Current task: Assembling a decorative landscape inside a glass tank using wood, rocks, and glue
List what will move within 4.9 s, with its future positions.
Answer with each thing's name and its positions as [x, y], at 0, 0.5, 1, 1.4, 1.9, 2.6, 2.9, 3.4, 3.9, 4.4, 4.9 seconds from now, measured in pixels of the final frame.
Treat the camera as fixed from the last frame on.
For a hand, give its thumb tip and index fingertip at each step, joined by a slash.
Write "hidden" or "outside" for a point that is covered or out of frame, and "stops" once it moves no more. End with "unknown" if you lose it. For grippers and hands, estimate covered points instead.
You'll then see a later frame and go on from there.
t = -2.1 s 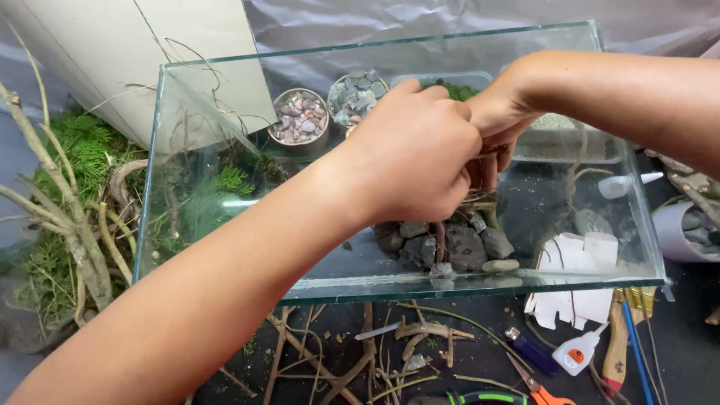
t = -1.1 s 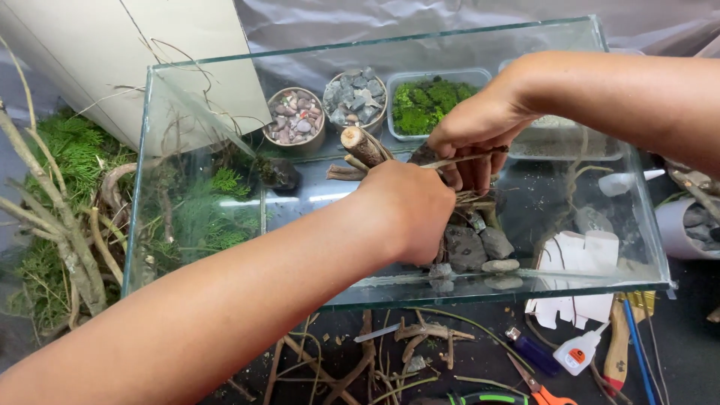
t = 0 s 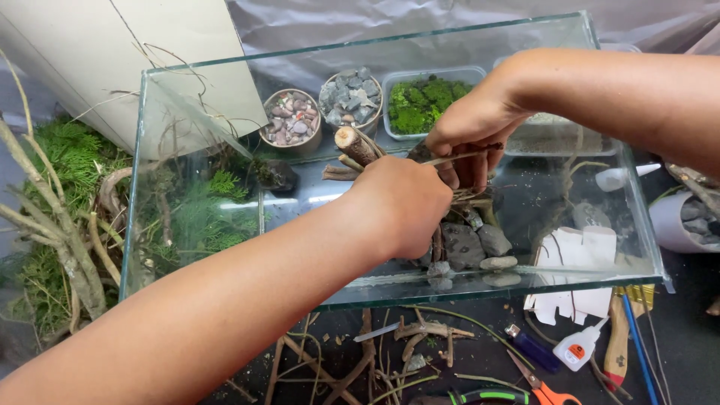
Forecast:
right hand: [446, 153]/[452, 192] [445, 153]/[454, 193] [440, 152]/[456, 195] [436, 150]/[457, 192] [437, 150]/[456, 195] [444, 151]/[459, 186] [438, 150]/[457, 188] [437, 149]/[454, 182] [437, 150]/[452, 184] [429, 150]/[448, 187] [431, 151]/[451, 191]

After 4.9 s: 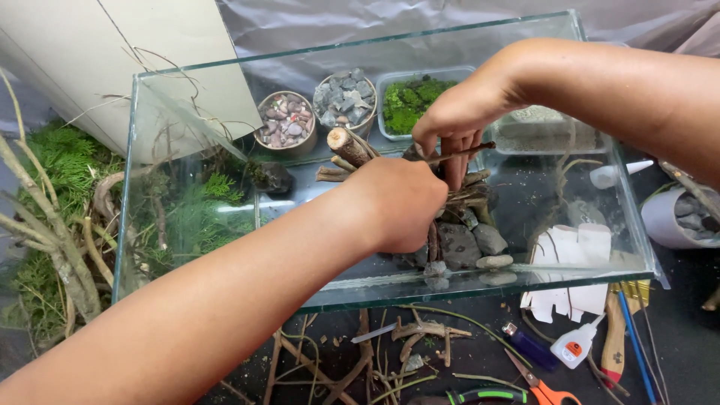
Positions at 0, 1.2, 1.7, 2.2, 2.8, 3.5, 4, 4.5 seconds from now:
left hand: [417, 213]/[422, 213] [418, 216]/[420, 213] [412, 216]/[412, 215] [415, 216]/[419, 212] [416, 218]/[418, 213] [418, 219]/[430, 208] [420, 221]/[432, 208] [429, 205]/[417, 209]

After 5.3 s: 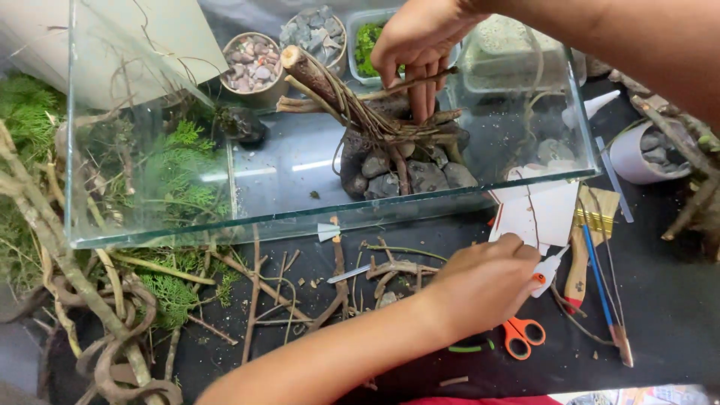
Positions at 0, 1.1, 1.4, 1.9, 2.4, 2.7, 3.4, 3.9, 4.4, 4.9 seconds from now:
white glue bottle with orange label: [542, 276] [453, 300] [346, 86] [388, 120] [389, 120] [389, 119] [389, 119] [327, 47] outside outside
left hand: [536, 288]/[520, 270] [469, 355]/[480, 272] [361, 121]/[367, 79] [368, 133]/[379, 123] [373, 145]/[383, 144] [373, 145]/[380, 147] [365, 133]/[378, 121] [349, 68]/[333, 39] outside outside
right hand: [388, 19]/[423, 67] [388, 86]/[428, 131] [389, 84]/[414, 121] [392, 85]/[419, 127] [391, 89]/[421, 133] [394, 91]/[426, 131] [388, 84]/[417, 127] [391, 84]/[405, 109] [387, 81]/[422, 126] [378, 74]/[397, 119]

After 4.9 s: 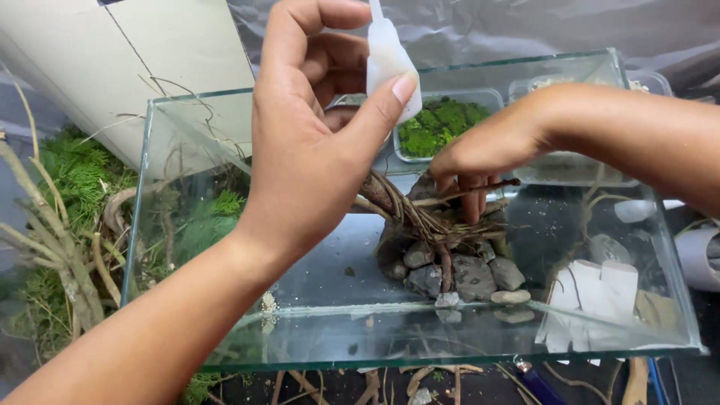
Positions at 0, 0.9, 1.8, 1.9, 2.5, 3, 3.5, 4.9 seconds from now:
left hand: [408, 83]/[359, 27] [412, 86]/[364, 30] [415, 92]/[371, 35] [414, 91]/[369, 32] [412, 91]/[368, 37] [414, 95]/[373, 41] [412, 91]/[370, 33] [412, 88]/[370, 30]
right hand: [436, 178]/[448, 216] [433, 180]/[448, 213] [438, 183]/[454, 207] [438, 184]/[455, 204] [437, 186]/[451, 206] [435, 186]/[451, 209] [434, 182]/[453, 201] [428, 183]/[447, 207]

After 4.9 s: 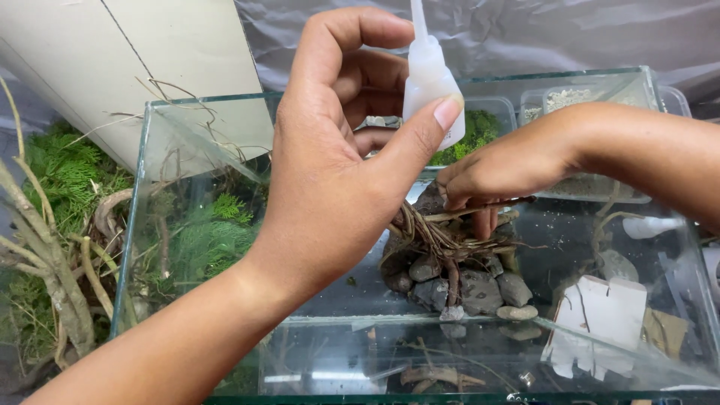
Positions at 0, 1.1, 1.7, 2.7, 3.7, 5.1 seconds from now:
white glue bottle with orange label: [430, 83] [431, 83] [431, 88] [439, 94] [440, 96] [440, 100]
left hand: [449, 110]/[406, 43] [451, 111]/[406, 46] [451, 115]/[409, 51] [456, 118]/[416, 61] [455, 120]/[419, 62] [456, 124]/[416, 65]

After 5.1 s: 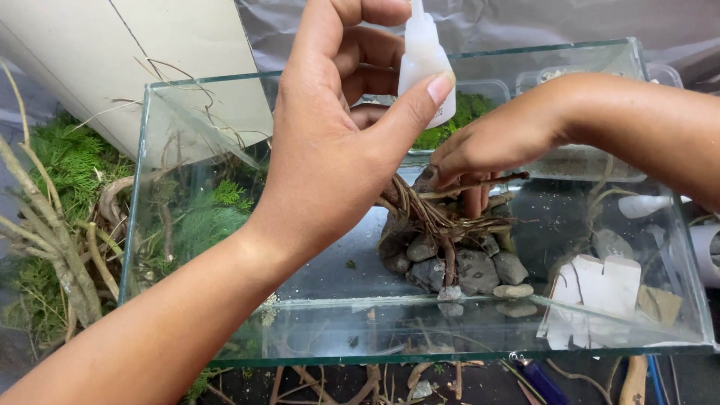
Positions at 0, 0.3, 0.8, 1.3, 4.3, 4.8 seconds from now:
white glue bottle with orange label: [424, 62] [425, 63] [424, 62] [422, 61] [384, 18] [378, 12]
left hand: [441, 85]/[401, 27] [440, 88]/[404, 27] [439, 85]/[403, 25] [437, 86]/[400, 28] [406, 40]/outside [405, 40]/outside
right hand: [431, 185]/[456, 201] [431, 182]/[455, 203] [433, 182]/[458, 198] [432, 166]/[454, 189] unknown

